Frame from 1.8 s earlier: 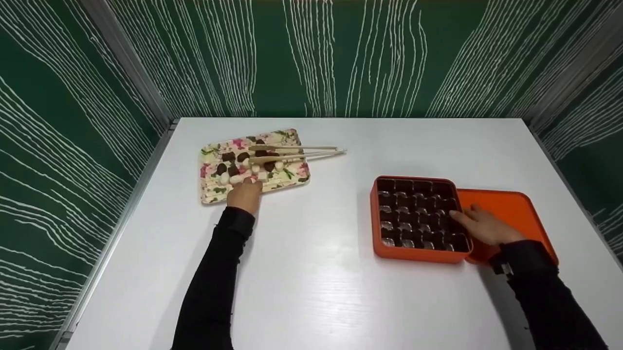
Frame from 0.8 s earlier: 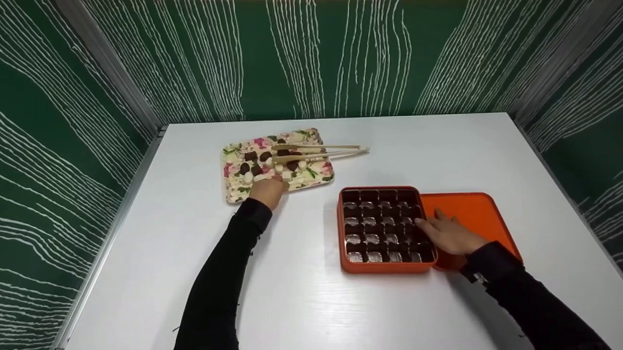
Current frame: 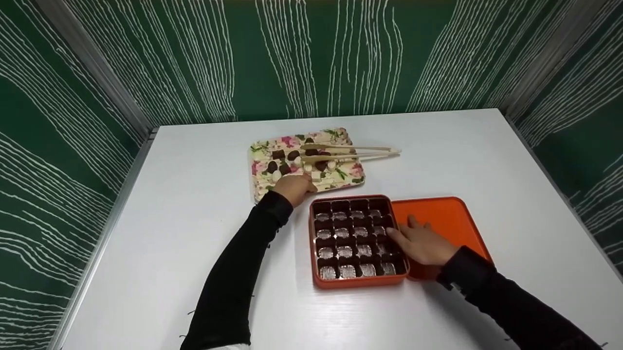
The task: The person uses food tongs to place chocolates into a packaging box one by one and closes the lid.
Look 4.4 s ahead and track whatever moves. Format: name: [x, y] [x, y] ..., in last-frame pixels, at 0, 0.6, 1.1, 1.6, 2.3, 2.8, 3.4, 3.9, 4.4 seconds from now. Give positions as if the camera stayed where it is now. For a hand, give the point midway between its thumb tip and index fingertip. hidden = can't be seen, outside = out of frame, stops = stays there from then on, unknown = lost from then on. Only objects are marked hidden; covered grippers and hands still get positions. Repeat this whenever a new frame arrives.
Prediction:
floral tray: [307, 164] [318, 167] stops
beige food tongs: [348, 153] [363, 159] [367, 161] [366, 161] [366, 161] [366, 159] [369, 168] [375, 162] [386, 183]
left hand: [324, 192] [335, 197] [335, 197] [322, 176] [317, 206] stops
right hand: [403, 223] [397, 228] [395, 229] [404, 210] [390, 155] [379, 157] [374, 163] [377, 153] [376, 178]

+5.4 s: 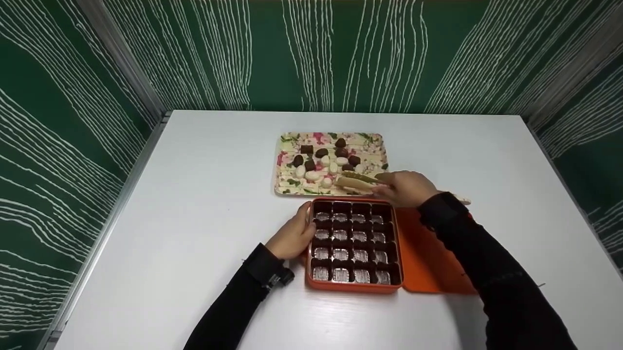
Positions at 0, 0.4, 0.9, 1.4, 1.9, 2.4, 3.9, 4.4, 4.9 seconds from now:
beige food tongs: [397, 190] [401, 188] [389, 206] [380, 199] [379, 197] [388, 179] [393, 185] [414, 208] [406, 208]
square white chocolate: [340, 179] [338, 179] [322, 208] [321, 210] [320, 214] stops
small white chocolate: [327, 182] [327, 182] [327, 182] [327, 182] [327, 182] hidden [330, 179] [340, 206] [338, 211]
right hand: [388, 183] [391, 184] [374, 206] [371, 209] [369, 208] [371, 179] [379, 180] [393, 202] [388, 213]

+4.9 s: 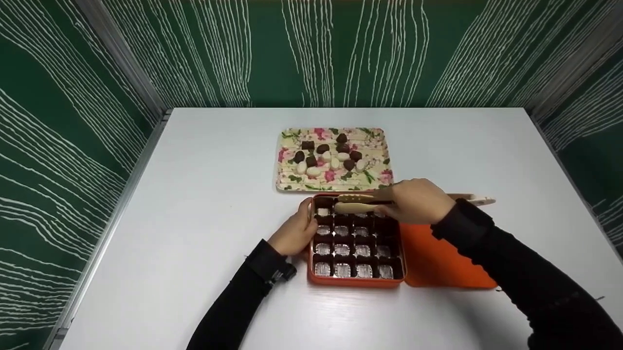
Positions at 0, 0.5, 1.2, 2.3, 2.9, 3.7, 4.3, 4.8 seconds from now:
beige food tongs: [408, 202] [405, 198] [407, 190] [384, 179] [387, 172] [390, 176] [433, 193] [431, 202]
white chocolate piece: [335, 163] [335, 163] [335, 163] [335, 163] [335, 163] [336, 166] [358, 190] [358, 206]
right hand: [390, 208] [386, 205] [384, 189] [375, 170] [375, 166] [377, 170] [408, 189] [409, 204]

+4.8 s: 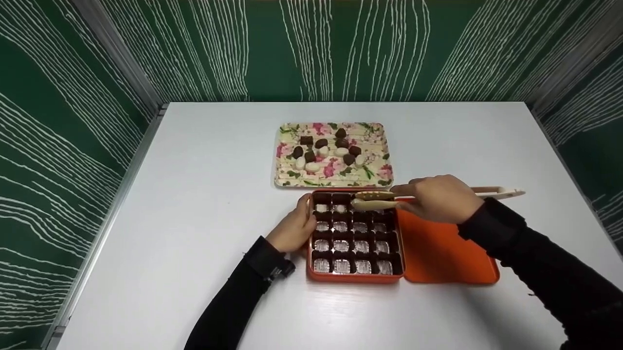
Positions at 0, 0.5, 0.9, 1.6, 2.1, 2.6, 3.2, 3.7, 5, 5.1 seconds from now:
beige food tongs: [431, 197] [423, 190] [418, 184] [425, 178] [431, 158] [416, 170] [425, 166] [421, 172] [428, 170] [426, 172]
right hand: [409, 200] [402, 199] [405, 199] [403, 191] [405, 160] [402, 162] [406, 164] stops

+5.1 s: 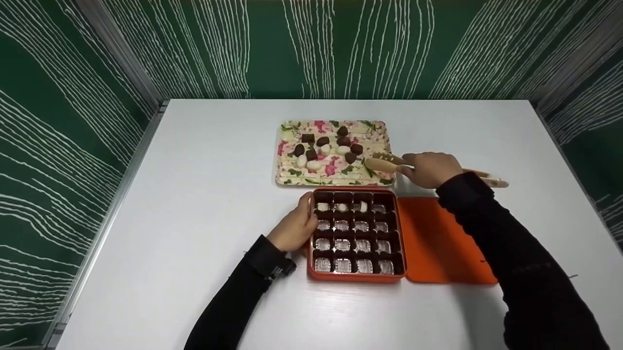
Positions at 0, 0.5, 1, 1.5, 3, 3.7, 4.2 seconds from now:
beige food tongs: [429, 171] [422, 176] [429, 175] [459, 184] [444, 188] [449, 168] [383, 161]
white chocolate piece: [369, 161] [367, 155] [366, 162] [379, 174] [379, 203] stops
right hand: [413, 162] [408, 166] [412, 168] [431, 178] [423, 199] [418, 173] [371, 161]

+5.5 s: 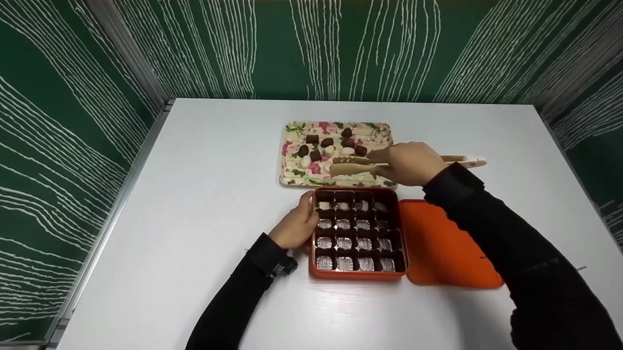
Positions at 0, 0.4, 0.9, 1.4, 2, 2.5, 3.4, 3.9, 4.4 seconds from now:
beige food tongs: [401, 164] [404, 188] [390, 190] [371, 181] [375, 181] [378, 180] [406, 149] [379, 155] [386, 157]
oval white chocolate: [333, 167] [325, 203] [322, 218] [322, 221] stops
right hand: [383, 165] [385, 193] [371, 203] [362, 201] [365, 202] [366, 199] [392, 144] [372, 152] [374, 155]

